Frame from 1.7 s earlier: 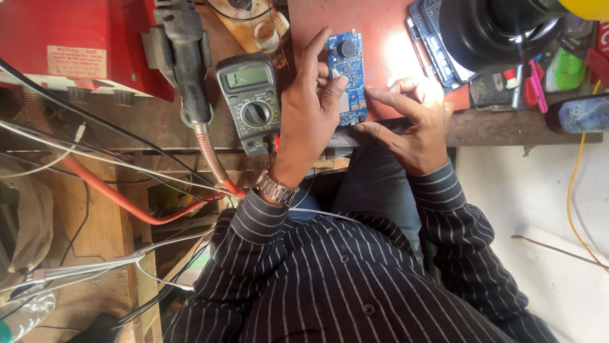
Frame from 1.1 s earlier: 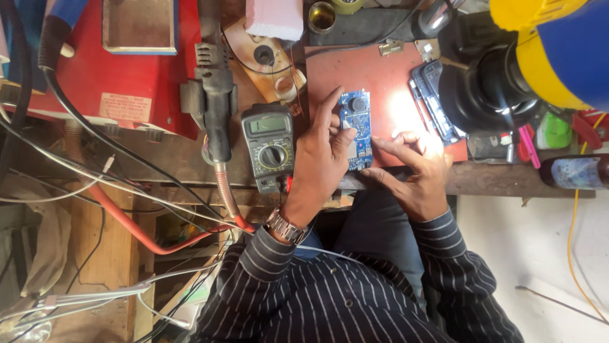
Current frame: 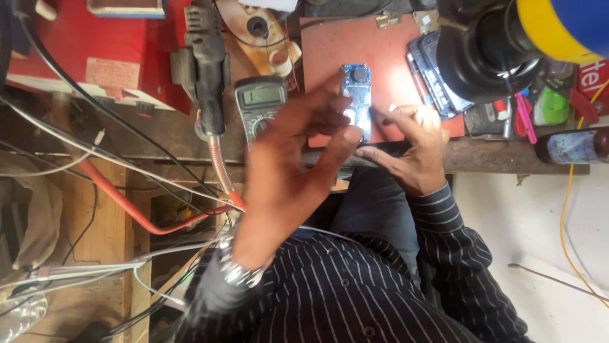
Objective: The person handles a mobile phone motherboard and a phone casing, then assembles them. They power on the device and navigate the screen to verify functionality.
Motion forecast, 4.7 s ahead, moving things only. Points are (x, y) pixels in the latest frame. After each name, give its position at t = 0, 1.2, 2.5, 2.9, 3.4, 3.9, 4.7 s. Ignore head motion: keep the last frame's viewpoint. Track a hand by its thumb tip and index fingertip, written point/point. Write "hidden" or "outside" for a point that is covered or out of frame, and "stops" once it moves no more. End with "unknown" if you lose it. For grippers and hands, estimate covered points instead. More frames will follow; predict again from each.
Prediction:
left hand: (350, 141)/(335, 96) (207, 170)/(184, 149) (258, 125)/(243, 104) (253, 97)/(241, 73) (228, 164)/(217, 142) (224, 187)/(213, 164) (324, 134)/(325, 104)
right hand: (359, 152)/(378, 110) (360, 153)/(374, 120) (357, 155)/(375, 115) (358, 155)/(374, 119) (360, 155)/(374, 124) (357, 157)/(375, 128) (356, 162)/(366, 122)

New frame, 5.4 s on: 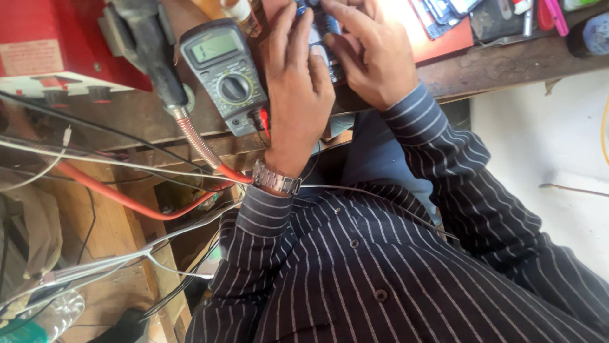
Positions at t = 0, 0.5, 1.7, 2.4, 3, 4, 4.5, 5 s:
blue phone motherboard: (319, 38) (330, 38) (320, 45) (321, 49) (328, 29) (360, 36) (343, 55) (341, 52)
left hand: (315, 51)/(308, 12) (312, 58)/(309, 15) (305, 49)/(294, 14) (311, 52)/(295, 13) (311, 34)/(284, 7) (328, 47)/(310, 14) (325, 45)/(314, 44) (330, 52)/(315, 27)
right hand: (332, 38)/(332, 5) (330, 48)/(329, 13) (330, 73)/(324, 36) (333, 71)/(326, 24) (330, 44)/(334, 15) (362, 30)/(371, 21) (360, 39)/(360, 32) (353, 40)/(360, 20)

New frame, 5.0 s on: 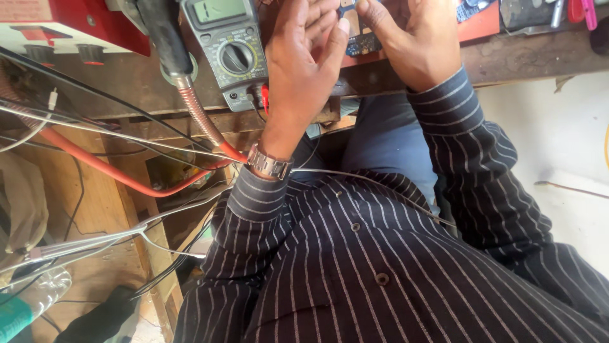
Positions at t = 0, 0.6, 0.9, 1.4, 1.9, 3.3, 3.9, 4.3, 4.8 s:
blue phone motherboard: (359, 19) (361, 4) (361, 3) (360, 2) outside (359, 4) outside stops
left hand: (342, 22)/outside (350, 22)/outside (352, 23)/outside (353, 25)/outside (354, 29)/outside (353, 30)/outside (346, 15)/outside stops

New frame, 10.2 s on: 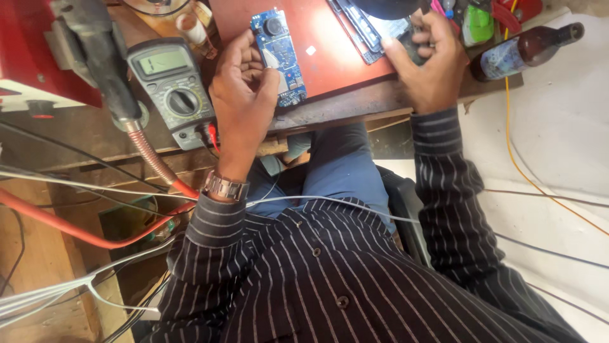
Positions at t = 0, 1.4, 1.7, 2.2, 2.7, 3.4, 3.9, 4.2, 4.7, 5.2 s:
blue phone motherboard: (279, 57) (280, 55) (282, 54) (282, 46) (292, 51) stops
dark phone casing: (385, 21) (315, 19) (305, 27) stops
small white SIM card: (310, 50) hidden (310, 52) (310, 56) (308, 71) (300, 72) stops
left hand: (271, 69)/(253, 32) (271, 66)/(254, 28) (272, 63)/(255, 24) (271, 53)/(255, 16) (275, 52)/(268, 26) (277, 52)/(269, 30) stops
right hand: (390, 48)/(414, 20) (317, 53)/(314, 45) (319, 54)/(321, 52) (318, 57)/(319, 55) (313, 66)/(310, 51) (303, 63)/(305, 60) (305, 64)/(306, 62) (305, 62)/(304, 63) stops

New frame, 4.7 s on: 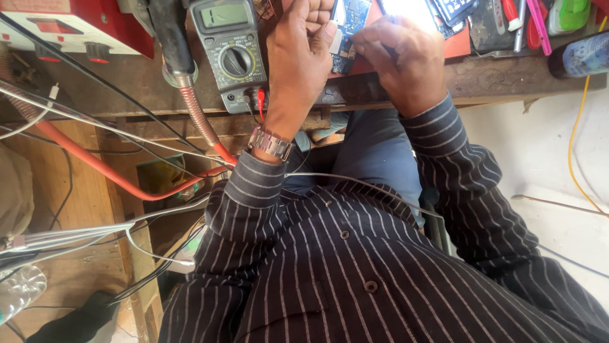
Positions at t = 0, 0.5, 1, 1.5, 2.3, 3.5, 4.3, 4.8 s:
blue phone motherboard: (348, 27) (349, 28) (349, 27) (348, 27) (348, 26) (341, 19) stops
dark phone casing: (406, 9) (406, 9) (406, 9) (406, 9) (406, 9) (466, 5) outside outside
left hand: (333, 21)/(330, 2) (334, 21)/(330, 2) (332, 19)/(329, 1) (333, 18)/(327, 3) (333, 19)/outside (328, 14)/outside stops
right hand: (362, 42)/(361, 37) (361, 42)/(362, 35) (356, 71)/(360, 48) (337, 76)/(361, 42) (346, 72)/(359, 51) (464, 21)/outside (456, 17)/(468, 2) (457, 18)/(467, 6)

